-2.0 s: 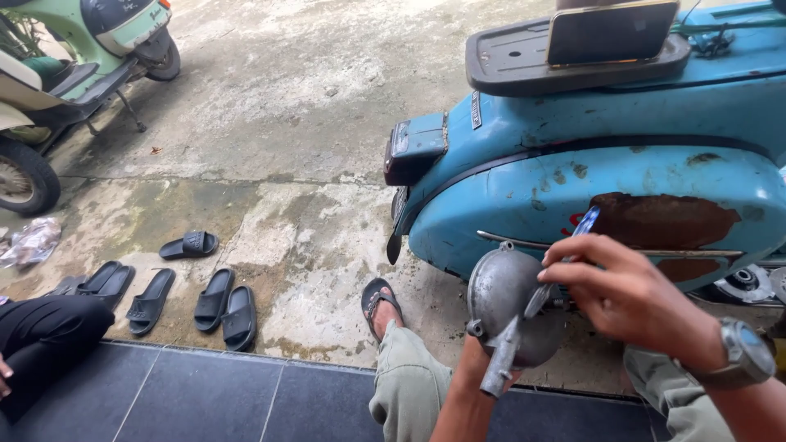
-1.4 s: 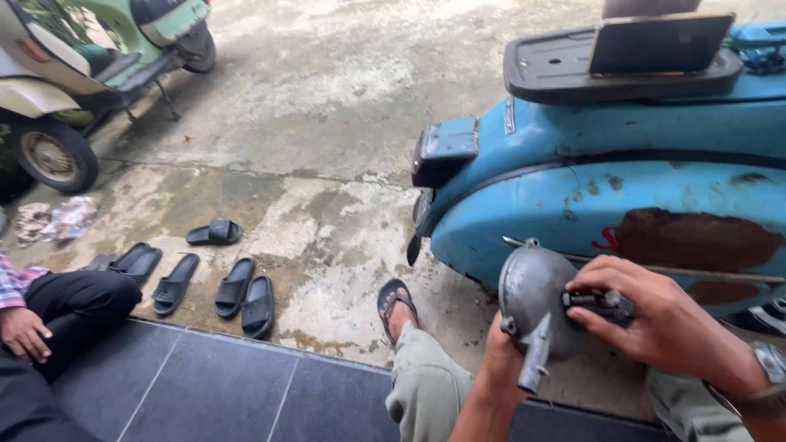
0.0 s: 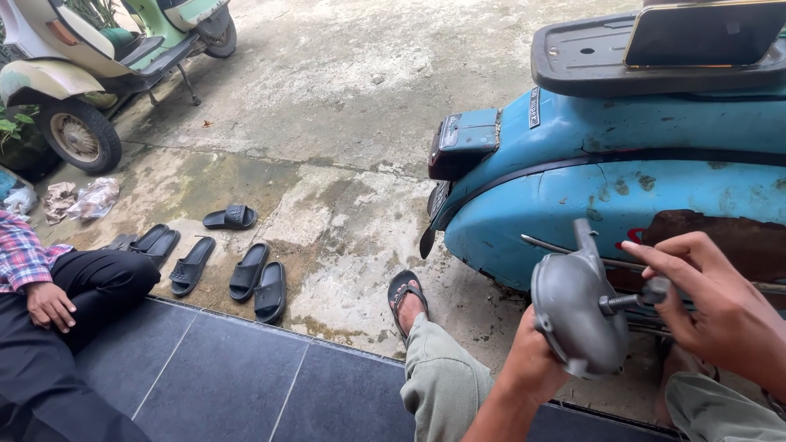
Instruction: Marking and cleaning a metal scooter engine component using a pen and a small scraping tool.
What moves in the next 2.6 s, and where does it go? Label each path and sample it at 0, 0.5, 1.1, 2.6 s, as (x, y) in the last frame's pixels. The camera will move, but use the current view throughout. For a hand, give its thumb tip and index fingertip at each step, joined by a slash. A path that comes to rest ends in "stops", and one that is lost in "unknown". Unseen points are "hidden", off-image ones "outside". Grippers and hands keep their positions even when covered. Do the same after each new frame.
round gray metal engine cover: (577, 313) (576, 311) (568, 305) (566, 330)
small blue-handled cleaning brush: (658, 290) (638, 272) (628, 274) (691, 360)
left hand: (591, 323)/(585, 314) (593, 325)/(587, 311) (591, 327)/(585, 310) (580, 360)/(581, 331)
right hand: (661, 287)/(628, 242) (650, 281)/(621, 246) (640, 289)/(614, 264) (634, 366)/(614, 330)

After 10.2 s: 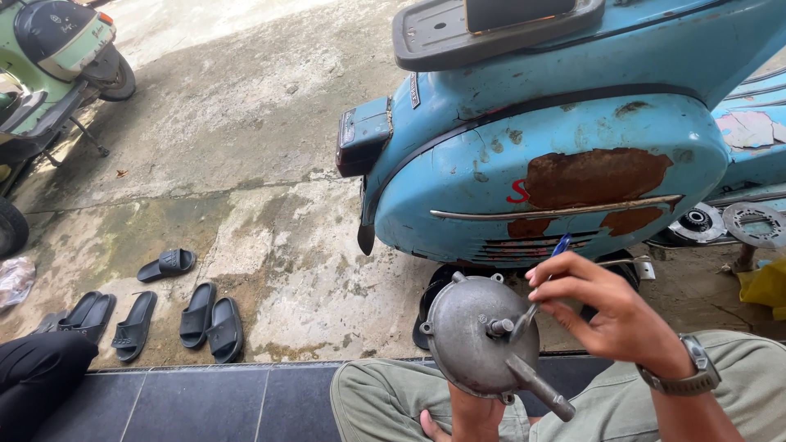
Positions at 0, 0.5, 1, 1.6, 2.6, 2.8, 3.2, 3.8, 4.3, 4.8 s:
small blue-handled cleaning brush: (542, 287) (533, 295) (529, 284) (539, 308) (528, 331) (524, 333) (538, 338) (534, 276) (522, 287) (535, 276)
right hand: (543, 309)/(531, 303) (537, 312)/(524, 305) (534, 290)/(519, 280) (511, 312)/(496, 284) (497, 321)/(495, 299) (495, 329)/(490, 303) (516, 324)/(493, 296) (535, 283)/(524, 270) (532, 289)/(513, 278) (538, 286)/(520, 276)

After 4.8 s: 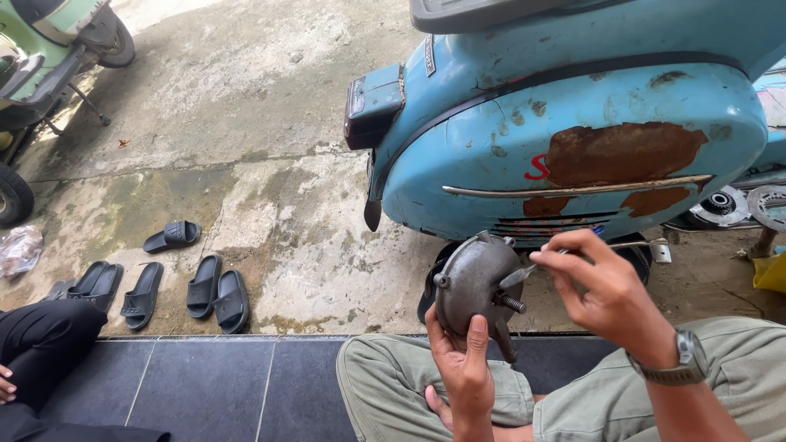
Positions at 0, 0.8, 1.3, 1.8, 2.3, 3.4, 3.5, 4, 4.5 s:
left hand: (474, 319)/(454, 297) (485, 323)/(461, 303) (484, 321)/(465, 305) (489, 321)/(472, 313) (486, 325)/(466, 317) (471, 331)/(460, 317) (472, 332)/(462, 320) (470, 335)/(461, 317) (482, 331)/(466, 326)
right hand: (551, 268)/(533, 258) (553, 274)/(532, 262) (562, 271)/(545, 259) (556, 278)/(535, 270) (555, 271)/(533, 265) (562, 266)/(552, 250) (556, 270)/(545, 253) stops

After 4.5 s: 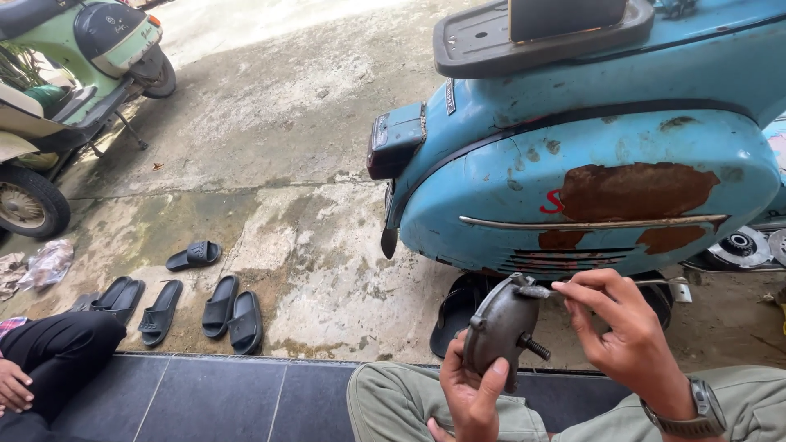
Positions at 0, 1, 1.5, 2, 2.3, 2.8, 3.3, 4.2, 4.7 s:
round gray metal engine cover: (504, 328) (500, 327) (502, 325) (507, 327) (508, 327) (509, 332) (511, 335) (516, 343) (518, 340)
small blue-handled cleaning brush: (562, 292) (565, 288) (561, 294) (564, 292) (563, 293) (569, 289) (581, 285) (572, 290) (571, 288)
left hand: (499, 363)/(482, 357) (512, 362)/(496, 353) (512, 359)/(498, 349) (514, 360)/(500, 347) (517, 360)/(502, 348) (521, 361)/(507, 362) (519, 364)/(507, 357) (514, 371)/(506, 355) (515, 369)/(509, 352)

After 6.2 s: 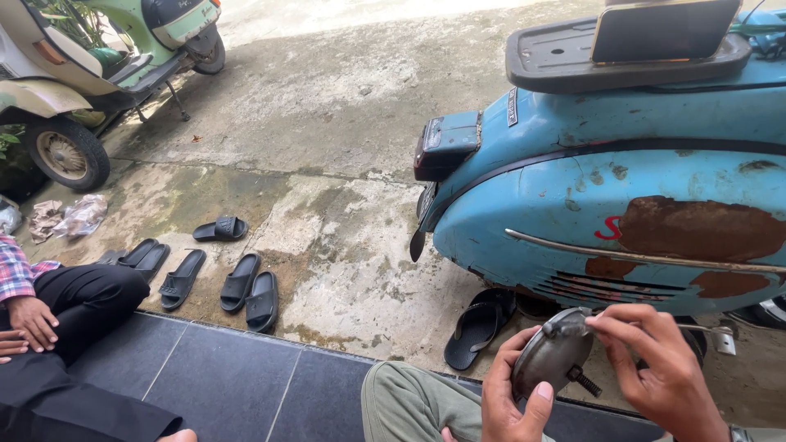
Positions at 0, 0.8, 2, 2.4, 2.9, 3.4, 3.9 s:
round gray metal engine cover: (553, 354) (550, 349) (545, 343) (562, 334) (551, 337) (560, 339) (551, 342)
small blue-handled cleaning brush: (594, 327) (599, 339) (613, 380) (636, 379) (617, 377) (627, 388) (668, 347)
left hand: (549, 385)/(547, 358) (551, 388)/(542, 353) (548, 368)/(525, 327) (570, 383)/(536, 327) (558, 374)/(519, 328) (564, 378)/(541, 346) (549, 377)/(526, 350)
right hand: (608, 340)/(595, 317) (612, 345)/(595, 323) (574, 368)/(572, 342) (589, 359)/(592, 338) (578, 357)/(580, 339) (586, 364)/(592, 343) (651, 346)/(632, 309)

